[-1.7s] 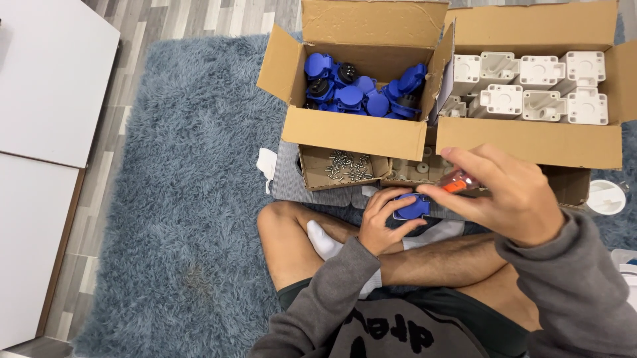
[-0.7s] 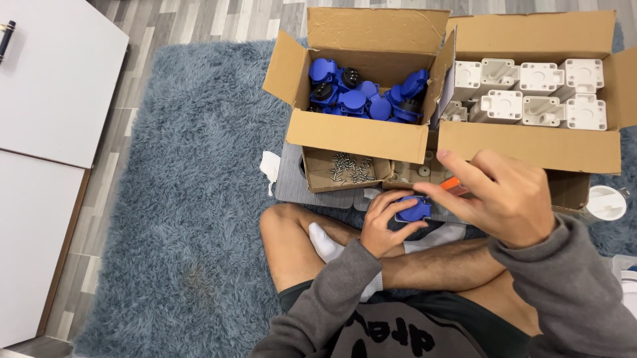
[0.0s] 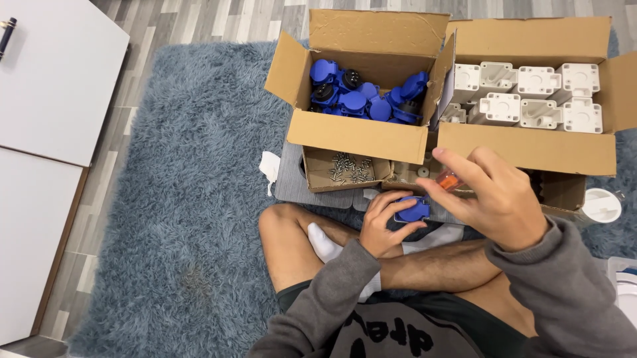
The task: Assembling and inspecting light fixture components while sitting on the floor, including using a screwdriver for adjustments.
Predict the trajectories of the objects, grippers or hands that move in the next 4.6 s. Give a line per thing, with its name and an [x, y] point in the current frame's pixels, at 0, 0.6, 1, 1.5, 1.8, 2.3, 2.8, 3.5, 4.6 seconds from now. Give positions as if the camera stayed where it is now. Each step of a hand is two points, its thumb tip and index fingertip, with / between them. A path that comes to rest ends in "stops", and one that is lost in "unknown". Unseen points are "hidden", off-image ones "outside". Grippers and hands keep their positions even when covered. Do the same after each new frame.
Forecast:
orange-handled screwdriver: [447, 182] [453, 183] [460, 185] [457, 184] [477, 197] [394, 179] [476, 238] [472, 277] [460, 257]
small metal screw: hidden hidden hidden hidden hidden hidden [376, 186] [374, 250] [373, 235]
left hand: [424, 227]/[415, 202] [423, 228]/[415, 202] [424, 230]/[416, 204] [423, 230]/[415, 205] [424, 230]/[417, 206] [424, 233]/[413, 212] [367, 240]/[363, 222] [373, 255]/[378, 246] [367, 236]/[369, 232]
right hand: [428, 180]/[439, 147] [433, 182]/[454, 156] [474, 200]/[460, 159] [441, 178]/[472, 145] [477, 202]/[525, 172] [387, 183]/[398, 172] [494, 253]/[536, 261] [491, 292]/[521, 282] [475, 271]/[510, 262]

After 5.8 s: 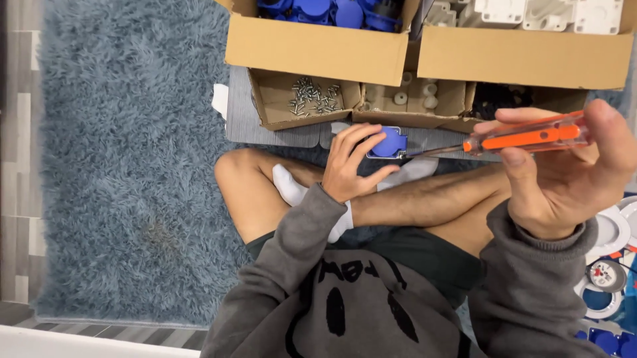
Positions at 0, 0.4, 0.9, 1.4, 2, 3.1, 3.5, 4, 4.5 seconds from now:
orange-handled screwdriver: [498, 141] [472, 135] [462, 127] [452, 145] [451, 145] [440, 149] [439, 148] [438, 144] [439, 150]
small metal screw: [402, 155] [396, 155] [389, 162] [387, 167] hidden hidden hidden hidden hidden
right hand: [506, 147]/[594, 109] [477, 150]/[542, 102] [435, 131]/[513, 80] [476, 167]/[469, 99] [399, 144]/[465, 95] [430, 161]/[445, 98] [436, 160]/[450, 103] [418, 154]/[432, 101] [421, 155]/[447, 106]

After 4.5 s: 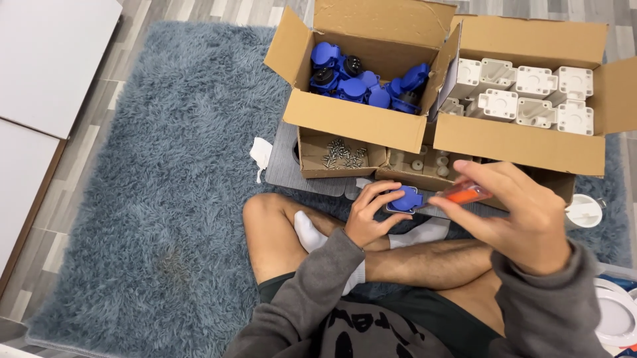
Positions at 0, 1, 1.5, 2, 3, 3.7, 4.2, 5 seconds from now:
orange-handled screwdriver: [456, 196] [449, 203] [443, 209] [450, 197] [498, 197] [459, 184] [440, 175] [404, 160]
left hand: [410, 218]/[403, 194] [409, 218]/[403, 195] [409, 216]/[403, 193] [410, 216]/[404, 193] [411, 218]/[405, 194] [410, 215]/[404, 192] [383, 240]/[379, 233] [379, 241]/[380, 231]
right hand: [441, 201]/[463, 162] [443, 218]/[452, 178] [447, 226]/[436, 195] [441, 199]/[460, 162] [504, 193]/[573, 172] [464, 191]/[507, 183] [441, 182]/[478, 177] [398, 164]/[416, 157]

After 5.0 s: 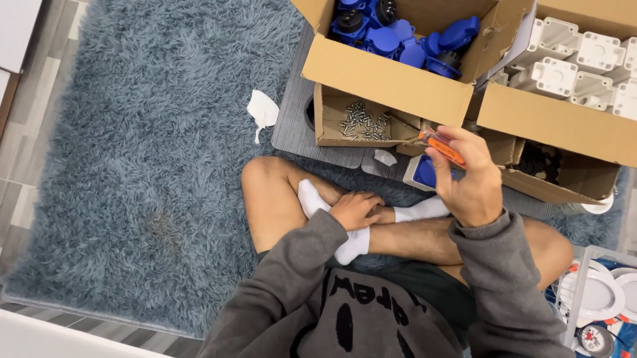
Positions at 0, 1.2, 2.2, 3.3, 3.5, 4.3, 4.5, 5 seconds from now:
orange-handled screwdriver: [435, 144] [498, 188] [462, 188] [467, 170] [470, 176] [504, 196] [506, 205] [513, 209]
small metal screw: hidden hidden hidden hidden hidden [390, 138] [387, 148] [396, 159]
left hand: [379, 215]/[380, 204] [381, 200]/[383, 190] [382, 194]/[384, 179] [365, 199]/[366, 194] [365, 200]/[366, 195] [376, 167]/[372, 138] [395, 161]/[400, 129] [387, 163]/[393, 155]
right hand: [426, 147]/[453, 142] [511, 200]/[560, 212] [456, 193]/[493, 201] [463, 174]/[500, 178] [474, 183]/[510, 189] [526, 211]/[573, 224] [532, 222]/[580, 233] [544, 229]/[588, 235]

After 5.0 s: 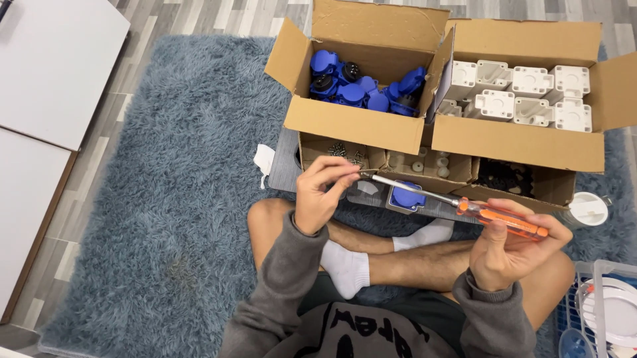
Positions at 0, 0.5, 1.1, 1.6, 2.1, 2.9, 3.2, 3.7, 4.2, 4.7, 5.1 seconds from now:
orange-handled screwdriver: [470, 208] [463, 214] [460, 223] [395, 227] [332, 184] [358, 150] [371, 154] [383, 160] [382, 160] [386, 160] [392, 167]
small metal screw: [361, 174] [361, 184] [366, 214] hidden hidden [390, 183] [395, 185] hidden hidden hidden hidden
left hand: [355, 178]/[357, 170] [355, 188]/[353, 177] [368, 224]/[366, 212] [395, 241]/[398, 209] [357, 197]/[318, 156] [371, 158]/[340, 115] [383, 166]/[361, 126] [401, 170]/[391, 140] [395, 167]/[397, 139] [398, 168]/[400, 132] [401, 179]/[407, 138]
right hand: [497, 221]/[536, 222] [492, 228]/[528, 226] [484, 228]/[527, 210] [384, 237]/[401, 206] [393, 207]/[412, 190] [397, 202]/[414, 188] [395, 203]/[414, 187] [396, 205]/[411, 190] stops

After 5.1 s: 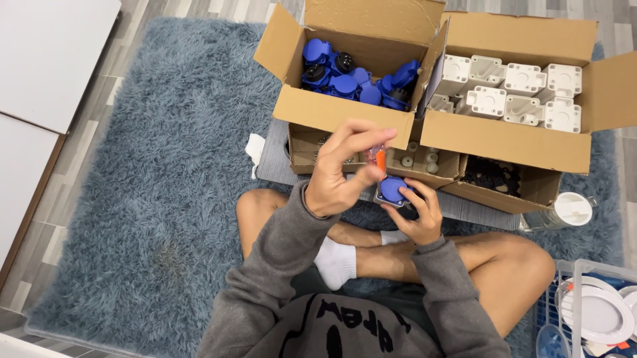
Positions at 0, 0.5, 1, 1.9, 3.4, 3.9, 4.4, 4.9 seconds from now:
left hand: [385, 172]/[393, 131] [388, 171]/[392, 131] [387, 162]/[392, 128] [377, 150]/[388, 123] [371, 156]/[397, 131] [379, 160]/[398, 132] [386, 171]/[391, 130] [392, 173]/[390, 131]

